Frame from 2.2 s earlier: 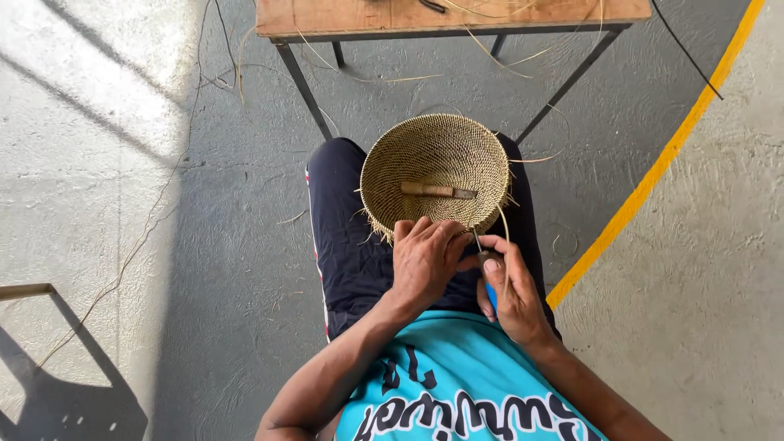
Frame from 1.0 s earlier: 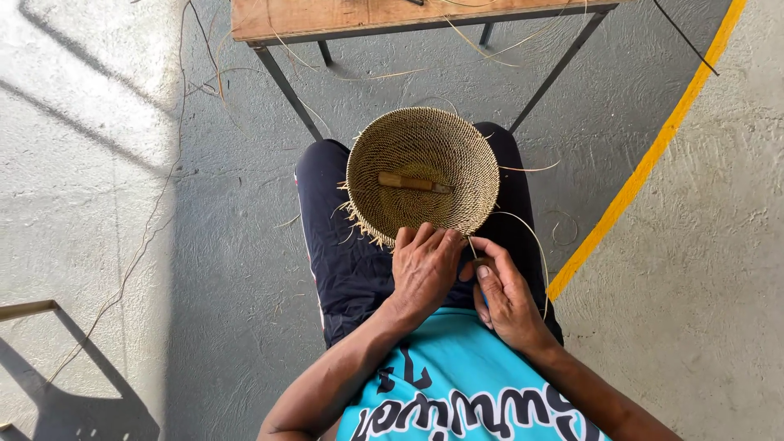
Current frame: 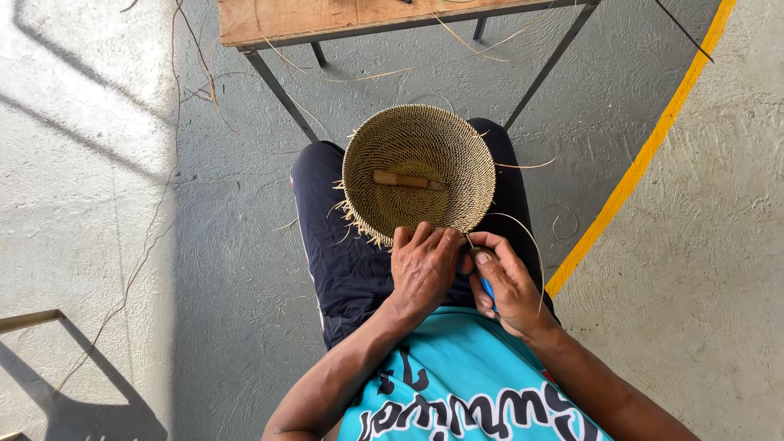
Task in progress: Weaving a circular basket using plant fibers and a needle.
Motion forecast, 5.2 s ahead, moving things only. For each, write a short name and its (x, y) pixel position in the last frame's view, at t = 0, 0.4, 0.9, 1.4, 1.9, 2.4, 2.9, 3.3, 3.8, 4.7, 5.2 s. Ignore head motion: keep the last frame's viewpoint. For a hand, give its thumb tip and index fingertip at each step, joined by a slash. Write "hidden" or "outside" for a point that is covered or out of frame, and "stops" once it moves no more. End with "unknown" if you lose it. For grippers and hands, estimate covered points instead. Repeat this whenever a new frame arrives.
round woven basket: (418, 175) (411, 185) (412, 190) stops
blue-handled awl: (484, 279) (498, 220) (531, 229) (569, 228) (506, 224) (499, 226) (499, 225) (499, 225) (499, 224) (496, 227) (472, 241)
thin fiber weaving strand: (526, 230) (531, 217) (484, 197) (526, 175) (460, 203) (453, 206) (452, 204) (453, 204) (453, 205) (450, 213) (464, 292)
left hand: (461, 243)/(457, 238) (455, 229)/(451, 213) (452, 214)/(449, 201) (454, 208)/(450, 198) (454, 213)/(449, 195) (449, 215)/(450, 195) (449, 213)/(449, 194) (450, 213)/(451, 193) (450, 213)/(451, 192) (449, 221)/(450, 198) (443, 265)/(443, 251)
right hand: (483, 258)/(471, 244) (466, 205)/(468, 186) (508, 197)/(510, 185) (602, 168)/(594, 166) (467, 212)/(469, 204) (463, 214)/(465, 206) (464, 214)/(464, 207) (464, 213)/(464, 205) (466, 212)/(463, 205) (461, 216)/(463, 208) (453, 250)/(447, 239)

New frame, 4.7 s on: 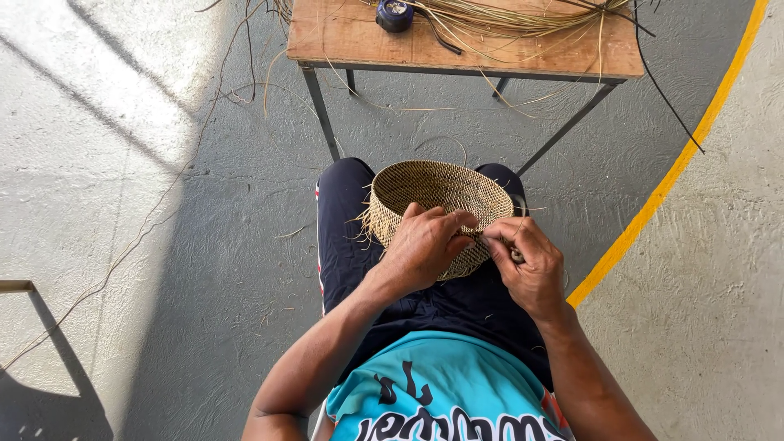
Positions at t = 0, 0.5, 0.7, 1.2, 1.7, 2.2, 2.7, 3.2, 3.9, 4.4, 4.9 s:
blue-handled awl: (516, 255) (489, 266) (524, 218) (485, 257) (520, 195) (480, 310) (482, 320) (481, 321) (483, 322) stops
thin fiber weaving strand: (483, 233) (483, 310) (476, 283) (479, 278) (502, 203) (575, 218) stops
left hand: (471, 243)/(474, 222) (460, 284)/(461, 271) (460, 282)/(459, 272) (458, 280)/(460, 268) (456, 275)/(453, 269) (465, 246)/(458, 242) (467, 266)/(460, 261) (468, 265)/(460, 261) (469, 267)/(461, 263) (469, 270)/(461, 266) (472, 276)/(467, 272)
right hand: (484, 240)/(488, 233) (470, 271)/(465, 260) (501, 215)/(500, 208) (456, 253)/(464, 250) (499, 176)/(505, 191) (477, 313)/(475, 284) (486, 298)/(469, 277) (485, 301)/(466, 278) (486, 301)/(468, 279) stops

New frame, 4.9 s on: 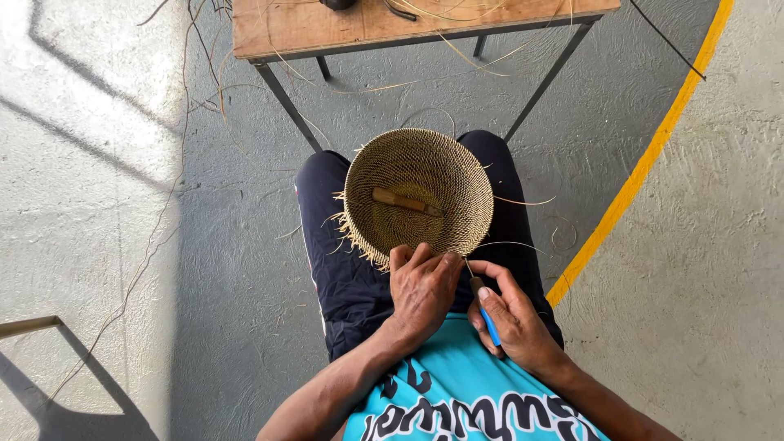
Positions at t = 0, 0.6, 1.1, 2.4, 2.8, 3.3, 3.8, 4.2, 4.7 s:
blue-handled awl: (484, 311) (489, 302) (497, 223) (504, 228) (495, 234) (497, 217) (494, 211) (467, 228) (494, 196)
thin fiber weaving strand: (517, 244) (517, 244) (522, 201) (450, 216) (444, 218) (445, 225) (452, 243) (435, 246) (462, 219)
left hand: (463, 262)/(458, 260) (457, 261)/(456, 252) (442, 233)/(441, 228) (446, 218)/(444, 214) (447, 221)/(445, 215) (443, 248)/(445, 235) (440, 266)/(441, 249) stops
right hand: (482, 289)/(467, 269) (488, 279)/(469, 262) (470, 218)/(473, 202) (471, 217)/(471, 206) (465, 217)/(466, 209) (465, 214)/(456, 203) (465, 223)/(469, 215) (438, 231)/(436, 211) (470, 172)/(494, 193)

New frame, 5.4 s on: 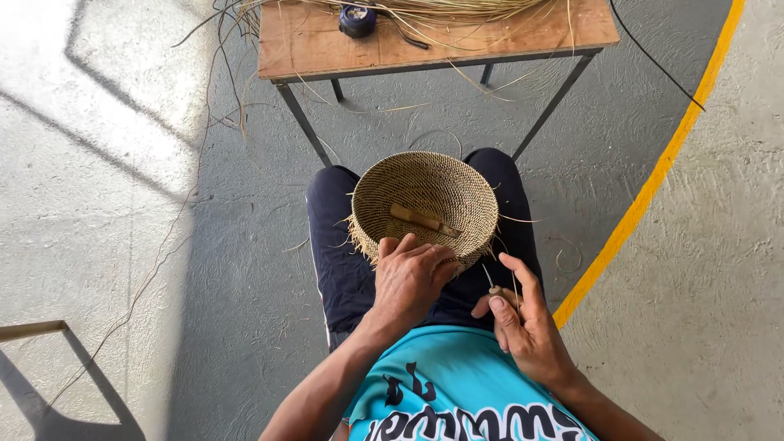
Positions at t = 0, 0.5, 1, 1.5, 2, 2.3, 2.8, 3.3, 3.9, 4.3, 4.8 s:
round woven basket: (425, 212) (424, 207) (427, 208) (430, 209) (428, 210) (427, 211) (427, 211) (420, 196) (423, 206) stops
blue-handled awl: (501, 306) (490, 318) (491, 321) (496, 325) (492, 323) (495, 321) (499, 319) (510, 307) (496, 237) (532, 274) (512, 245)
thin fiber weaving strand: (508, 263) (508, 263) (508, 263) (508, 263) (508, 263) (508, 263) (508, 263) (508, 263) (499, 278) (465, 234) (451, 235)
left hand: (459, 267)/(452, 256) (463, 270)/(455, 262) (465, 273)/(458, 264) (467, 276)/(463, 269) (465, 285)/(468, 268) (464, 284)/(467, 267) (469, 281)/(464, 278) (461, 250)/(457, 247) (446, 241)/(453, 230) (449, 233)/(453, 228) (449, 235)/(452, 231)
right hand: (497, 299)/(503, 256) (489, 288)/(469, 272) (490, 290)/(469, 275) (495, 291)/(471, 278) (489, 295)/(472, 280) (492, 288)/(472, 278) (497, 297)/(486, 278) (506, 306)/(506, 282) (465, 231)/(456, 208) (531, 253)/(522, 239) (477, 235)/(477, 226)

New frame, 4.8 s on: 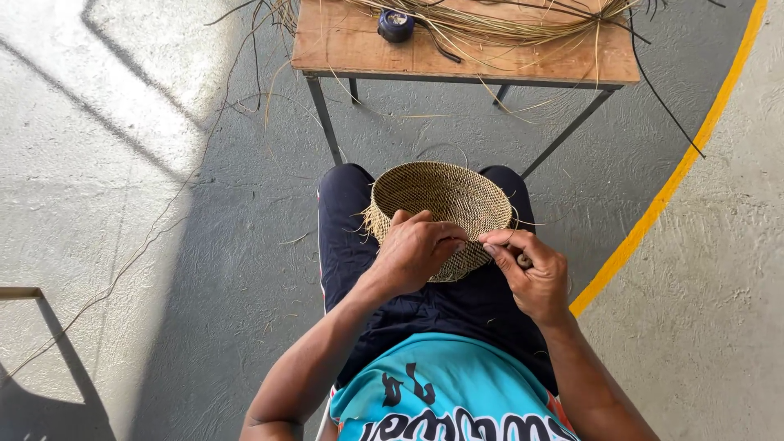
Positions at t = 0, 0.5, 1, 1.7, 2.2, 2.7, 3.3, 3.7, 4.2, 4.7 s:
round woven basket: (441, 218) (441, 219) (442, 219) (442, 221) (438, 218) (444, 223) (444, 225) (440, 229) (443, 242) (444, 245)
blue-handled awl: (523, 260) (521, 264) (498, 269) (488, 272) (505, 254) (532, 225) (561, 193) (524, 238) (537, 275) (556, 283)
thin fiber weaving strand: (478, 241) (474, 243) (469, 251) (482, 308) (468, 285) (504, 237) (478, 276) stops
left hand: (464, 243)/(465, 240) (464, 245)/(463, 240) (464, 246)/(465, 243) (456, 288)/(461, 273) (453, 284)/(455, 273) (457, 287)/(455, 280) (452, 300)/(452, 290) (415, 262)/(418, 251) (387, 228)/(376, 198) (386, 232)/(379, 201)
right hand: (489, 247)/(492, 237) (487, 253)/(488, 244) (476, 253)/(476, 244) (472, 279)/(461, 267) (475, 251)/(475, 242) (500, 178)/(521, 200) (528, 182)/(530, 188) (501, 233)/(513, 216) (526, 248)/(521, 231) (539, 248)/(538, 252)

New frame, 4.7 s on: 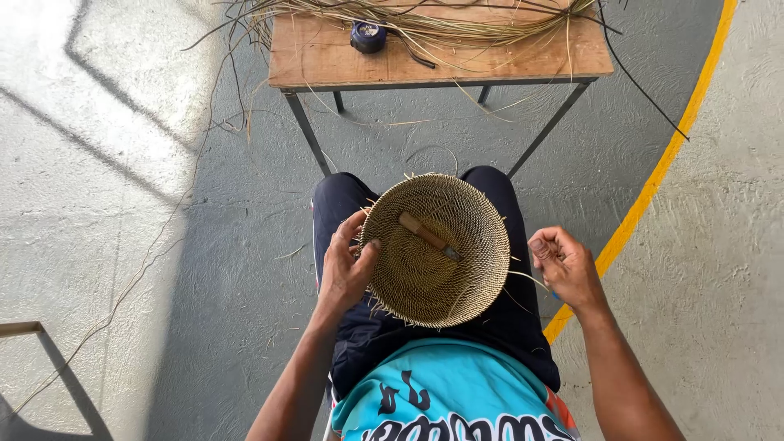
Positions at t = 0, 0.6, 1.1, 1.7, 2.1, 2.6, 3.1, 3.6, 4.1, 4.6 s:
round woven basket: (435, 250) (390, 221) (389, 205) (416, 201) (420, 196) (416, 194) (419, 202) (424, 208) (424, 206) (407, 193)
blue-handled awl: (549, 279) (511, 205) (488, 135) (458, 45) stops
small metal tool: hidden hidden hidden hidden hidden hidden outside outside outside (355, 28)
left hand: (376, 242)/(368, 212) (338, 231)/(332, 212) (344, 223)/(341, 208) (383, 219)/(377, 202) (388, 224)/(382, 206) (388, 229)/(382, 210) (386, 223)/(381, 204) (388, 220)/(381, 201) (393, 221)/(387, 202) (362, 168)/(348, 162)
right hand: (529, 246)/(529, 249) (505, 184)/(514, 145) (448, 72)/(442, 35) outside outside (376, 11)/(367, 11) outside outside outside (353, 13)/(358, 10)

